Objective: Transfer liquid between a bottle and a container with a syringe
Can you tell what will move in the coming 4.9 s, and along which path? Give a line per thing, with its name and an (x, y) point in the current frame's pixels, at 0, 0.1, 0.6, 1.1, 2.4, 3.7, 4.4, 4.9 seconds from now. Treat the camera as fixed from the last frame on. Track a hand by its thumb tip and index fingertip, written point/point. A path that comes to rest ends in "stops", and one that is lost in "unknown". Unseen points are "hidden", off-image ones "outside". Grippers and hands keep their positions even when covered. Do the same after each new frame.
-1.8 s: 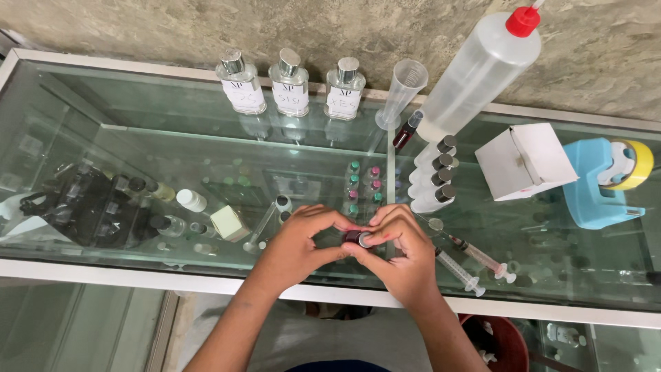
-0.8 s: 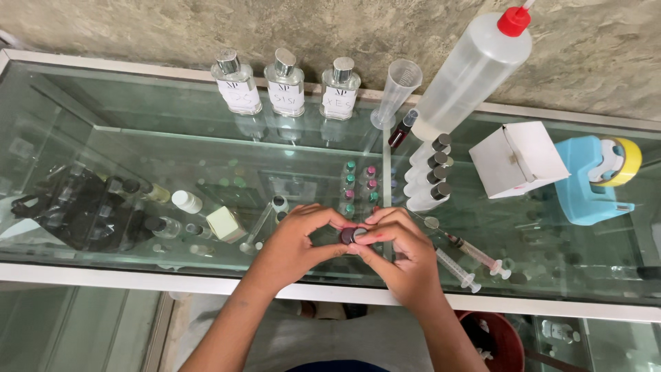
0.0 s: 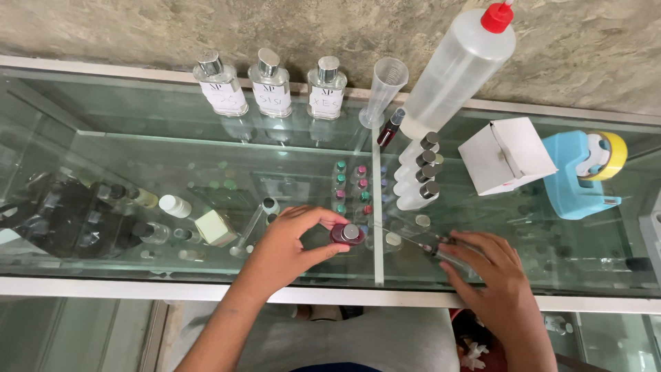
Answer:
small red bottle with silver cap: (347, 234) (348, 233) (393, 217) (423, 216) stops
clear syringe: (454, 262) (459, 260) (502, 266) stops
pink-tinted syringe: (456, 244) (461, 249) (511, 253) stops
left hand: (345, 250)/(346, 226) (347, 247)/(347, 225) (396, 231)/(394, 211) (426, 230)/(410, 214) (380, 226)/(358, 235) (392, 205)/(388, 199) (225, 104)/(178, 74) (229, 100)/(206, 64)
right hand: (446, 267)/(442, 248) (455, 267)/(450, 249) (495, 272)/(493, 254) (495, 266)/(494, 250) (317, 274)/(304, 277) (457, 216)/(462, 196) (379, 246)/(378, 237) (351, 249)/(346, 236)

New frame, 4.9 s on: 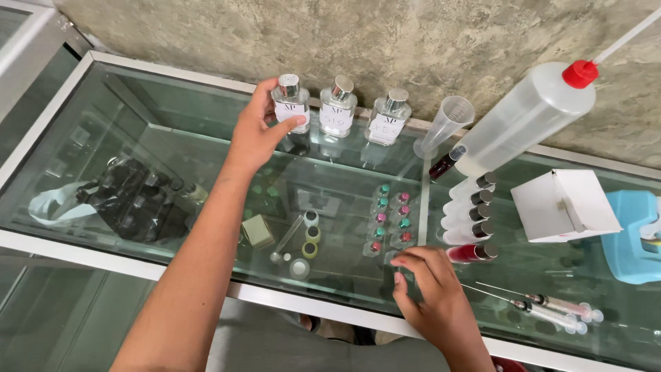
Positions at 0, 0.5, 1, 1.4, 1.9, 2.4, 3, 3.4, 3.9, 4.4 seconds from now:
clear syringe: (552, 316) (552, 316) (552, 316) (552, 316) (552, 316) (552, 316) (546, 320) (481, 310) (528, 266) (403, 208)
labelled glass perfume bottle: (291, 107) (296, 134) (311, 172) (330, 201) (349, 226) stops
silver spray cap with dip tube: (288, 85) (294, 113) (310, 155) (332, 189) (354, 219) stops
left hand: (302, 117)/(287, 83) (307, 146)/(294, 114) (326, 186)/(312, 153) (347, 217)/(333, 188) (365, 243)/(354, 214) (363, 243)/(352, 212) (364, 243)/(355, 209) (362, 241)/(355, 210) (351, 233)/(362, 190) (367, 231)/(367, 208)
right hand: (398, 275)/(394, 262) (397, 274)/(392, 264) (398, 276)/(392, 267) (400, 279)/(392, 273) (400, 282)/(392, 280) (510, 318)/(495, 307) (556, 333)/(559, 320) (489, 327)/(496, 317) (534, 270)/(535, 251) (381, 216)/(386, 198)

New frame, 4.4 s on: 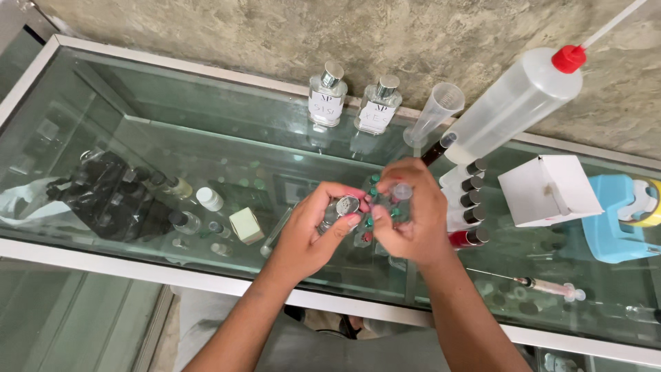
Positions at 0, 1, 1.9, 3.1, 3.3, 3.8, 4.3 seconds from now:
clear syringe: (400, 193) (386, 209) (390, 212) (399, 213) (410, 210) (513, 144) (473, 148)
silver spray cap with dip tube: (347, 206) (349, 210) (355, 207) (321, 154) (321, 153) (317, 163) (313, 174)
left hand: (362, 219)/(362, 195) (369, 215)/(345, 204) (362, 221)/(350, 193) (286, 167)/(324, 159) (288, 174)/(327, 168) (292, 183)/(340, 174) (302, 218)/(338, 187)
right hand: (376, 202)/(381, 184) (363, 215)/(362, 210) (360, 223)/(366, 213) (377, 222)/(365, 205) (396, 207)/(370, 195) (525, 131)/(493, 130) (485, 135)/(455, 144)

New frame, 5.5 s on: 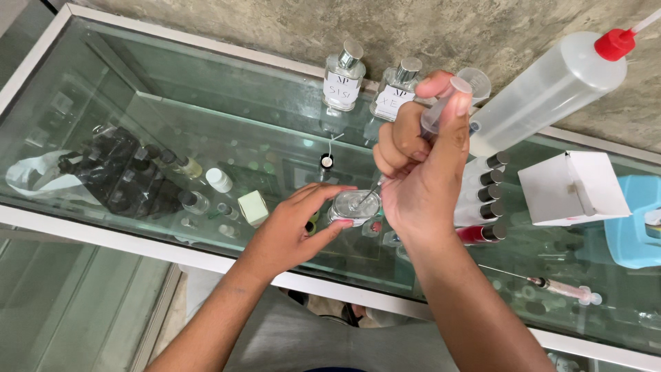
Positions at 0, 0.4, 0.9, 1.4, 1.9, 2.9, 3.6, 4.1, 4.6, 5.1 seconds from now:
clear syringe: (434, 117) (437, 117) (424, 122) (431, 127) (428, 128) (419, 119) (448, 105) (452, 163) (467, 130) (481, 181)
labelled glass perfume bottle: (354, 208) (353, 208) (353, 207) (353, 208) (353, 207) (354, 207) (354, 206) (355, 206) (321, 193) (289, 163)
left hand: (349, 224)/(356, 191) (348, 223)/(355, 192) (347, 222)/(354, 191) (346, 224)/(353, 191) (347, 223)/(353, 190) (346, 222)/(355, 189) (347, 222)/(355, 189) (348, 221)/(356, 190) (316, 207)/(322, 177) (289, 176)/(285, 149)
right hand: (463, 103)/(421, 104) (478, 95)/(414, 99) (459, 88)/(407, 129) (462, 95)/(416, 142) (474, 90)/(413, 158) (446, 95)/(406, 115) (496, 72)/(434, 150) (635, 132)/(564, 159) (467, 133)/(449, 120) (560, 214)/(457, 198)

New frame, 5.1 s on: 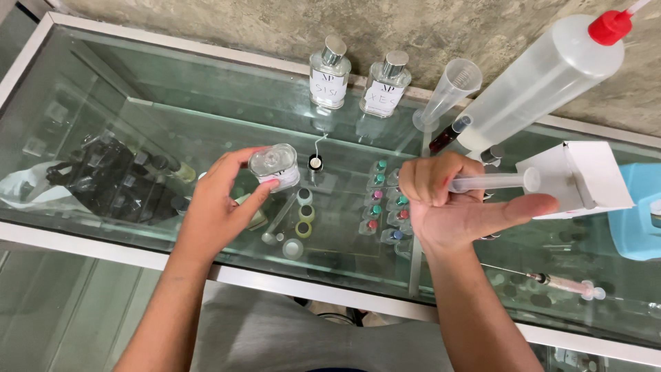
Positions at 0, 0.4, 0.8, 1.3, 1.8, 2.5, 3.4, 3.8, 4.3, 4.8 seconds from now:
clear syringe: (465, 184) (476, 183) (476, 189) (489, 206) (506, 211) (557, 213) (571, 176) (449, 152) (428, 159) (438, 138)
labelled glass perfume bottle: (275, 167) (276, 157) (278, 141) (273, 144) stops
clear plastic measuring cylinder: (447, 94) (447, 94) (447, 94) (447, 94) (456, 90) (392, 141) (373, 206) (364, 204) stops
left hand: (272, 182)/(268, 153) (276, 172)/(270, 143) (278, 158)/(269, 117) (369, 155)/(405, 124) (452, 95)/(456, 77) (392, 163)/(396, 147) (378, 225)/(380, 170) (368, 223)/(368, 175) stops
right hand: (547, 218)/(441, 201) (557, 213)/(449, 204) (573, 220)/(445, 209) (552, 220)/(461, 235) (611, 240)/(474, 224) (659, 232)/(511, 246) outside/(531, 203) (493, 117)/(442, 188) (427, 146)/(425, 184) (472, 134)/(428, 154)

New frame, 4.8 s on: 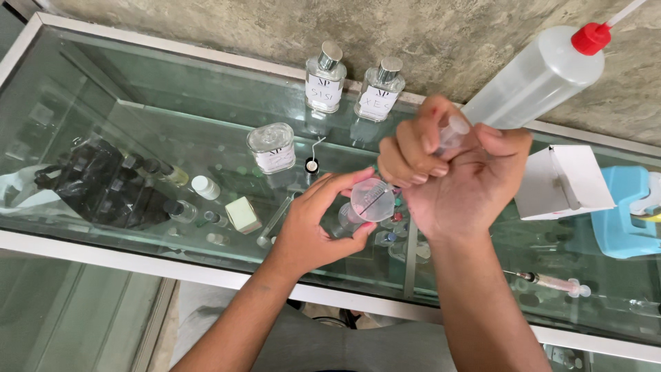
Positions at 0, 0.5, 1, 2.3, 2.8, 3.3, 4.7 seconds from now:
clear syringe: (446, 138) (491, 120) (588, 138) (511, 200) (514, 230) (352, 307) (397, 251)
labelled glass perfume bottle: (272, 148) (272, 148) (272, 148) (272, 148) (272, 148) (272, 148) (271, 198)
clear plastic measuring cylinder: (367, 205) (379, 196) (383, 191) (384, 186) stops
left hand: (371, 227)/(371, 174) (385, 217)/(381, 168) (379, 216)/(379, 168) (322, 217)/(333, 213) (308, 203)/(307, 227) (277, 175)/(226, 127) (263, 218)/(261, 185)
right hand: (479, 135)/(436, 154) (518, 110)/(488, 128) (642, 135)/(599, 145) (535, 202)/(508, 208) (528, 243)/(492, 244) (367, 305)/(338, 309) (326, 210)/(300, 161)

